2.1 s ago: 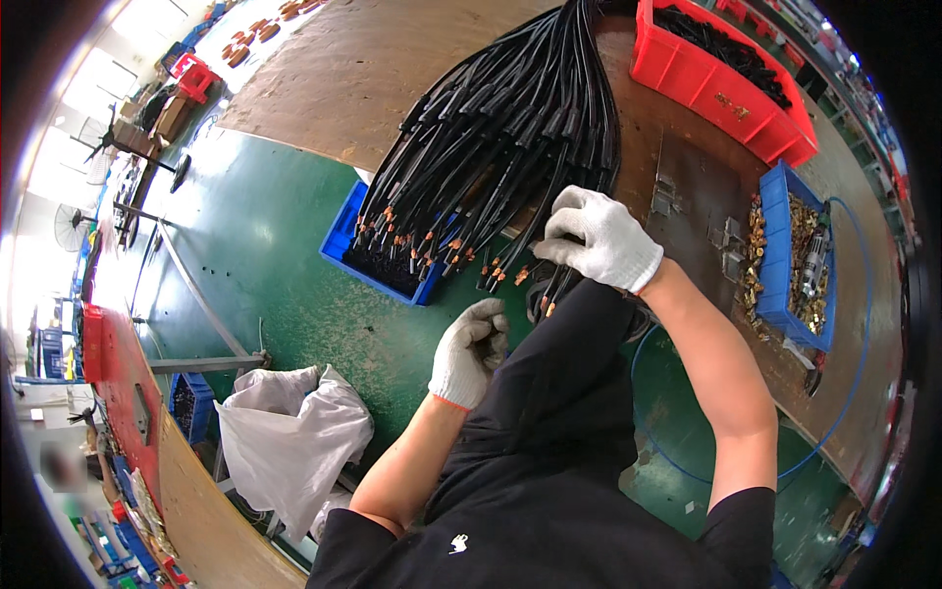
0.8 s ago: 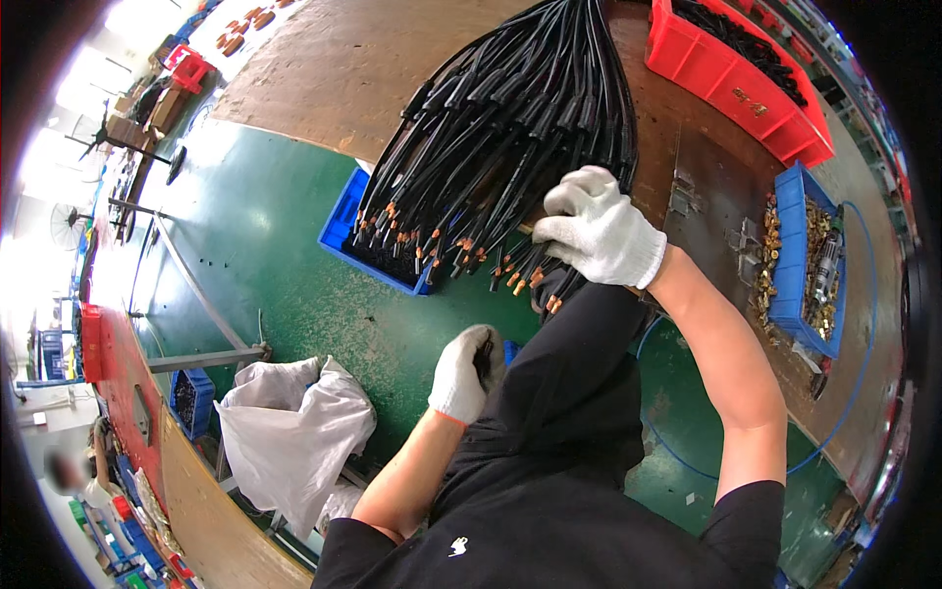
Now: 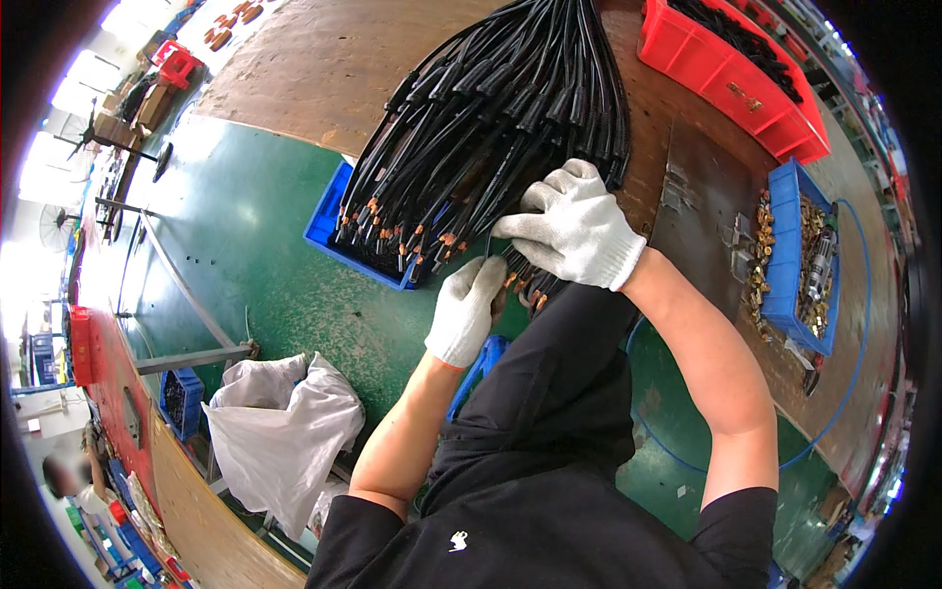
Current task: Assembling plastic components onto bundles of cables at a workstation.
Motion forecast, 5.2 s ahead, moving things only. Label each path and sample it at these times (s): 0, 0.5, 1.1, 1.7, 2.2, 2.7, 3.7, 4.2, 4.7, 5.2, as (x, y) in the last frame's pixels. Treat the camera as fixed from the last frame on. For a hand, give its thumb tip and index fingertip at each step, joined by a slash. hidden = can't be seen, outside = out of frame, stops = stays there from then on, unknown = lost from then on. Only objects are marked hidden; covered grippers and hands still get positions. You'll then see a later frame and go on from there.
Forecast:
bundle of black cables with copper tips: (506, 133) (505, 132) (508, 122) (503, 115) (508, 118) (511, 118) (497, 116) stops
left hand: (496, 257)/(502, 289) (502, 278)/(504, 308) (357, 256)/(374, 264) (443, 261)/(460, 254) (489, 260)/(493, 286) (451, 320)/(460, 333) (452, 323)/(465, 347) (436, 288)/(451, 280) (468, 260)/(479, 284) (424, 318)/(424, 327)
right hand: (524, 242)/(510, 231) (518, 251)/(512, 234) (523, 251)/(527, 240) (520, 230)/(503, 202) (521, 240)/(501, 221) (520, 237)/(507, 222) (528, 239)/(500, 224) (497, 228)/(486, 209) (496, 242)/(491, 222) (489, 246)/(495, 226)

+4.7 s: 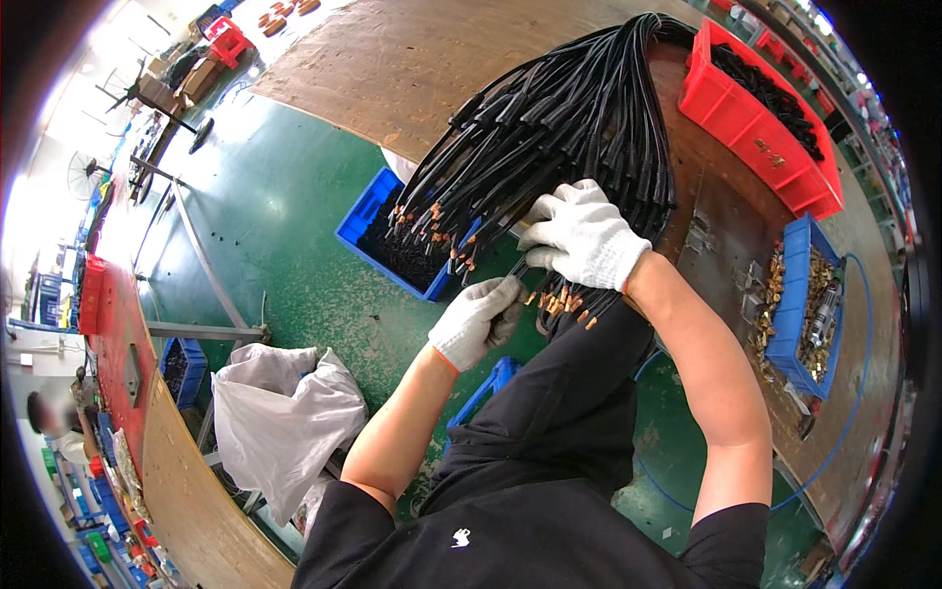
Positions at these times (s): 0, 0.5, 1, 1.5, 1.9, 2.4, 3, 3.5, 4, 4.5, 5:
left hand: (509, 274)/(515, 298) (451, 326)/(450, 334) (449, 263)/(439, 246) (483, 287)/(471, 299) (465, 283)/(481, 292) (506, 314)/(511, 337) (486, 269)/(498, 296) (437, 326)/(446, 339) (440, 272)/(451, 269) (491, 257)/(502, 287) (450, 266)/(473, 273)
right hand: (538, 261)/(535, 243) (532, 263)/(539, 246) (523, 219)/(516, 204) (530, 234)/(527, 223) (523, 237)/(505, 225) (528, 243)/(513, 229) (529, 243)/(516, 236) (532, 249)/(521, 238) (509, 216)/(509, 209) (530, 233)/(525, 222) (530, 232)/(533, 224)

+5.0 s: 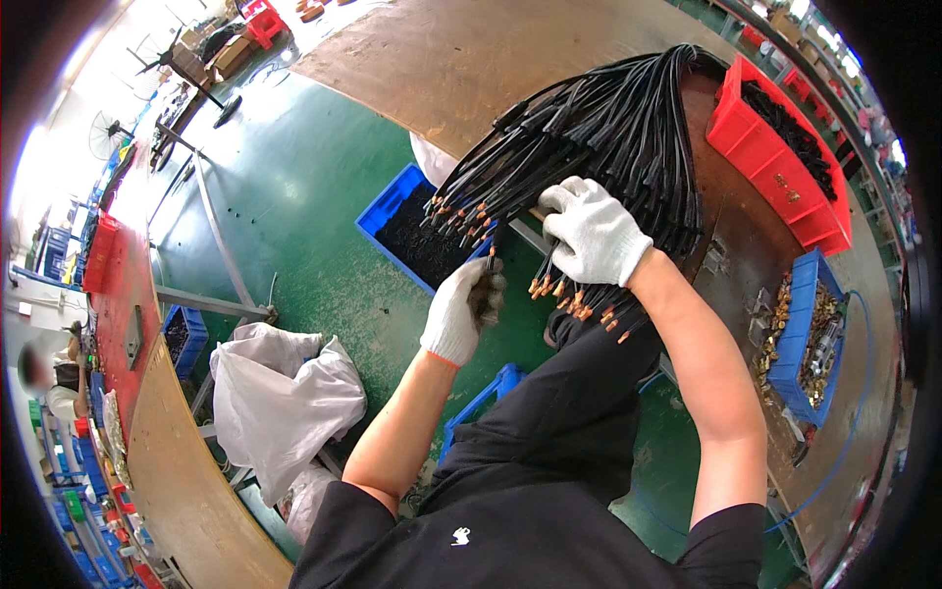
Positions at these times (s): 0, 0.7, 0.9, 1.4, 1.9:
left hand: (477, 264)/(498, 273) (471, 280)/(485, 284) (466, 248)/(487, 250) (496, 252)/(502, 280) (462, 318)/(470, 331)
right hand: (558, 239)/(561, 232) (533, 238)/(531, 223) (532, 239)/(534, 223) (524, 233)/(518, 212) (523, 235)/(521, 212)

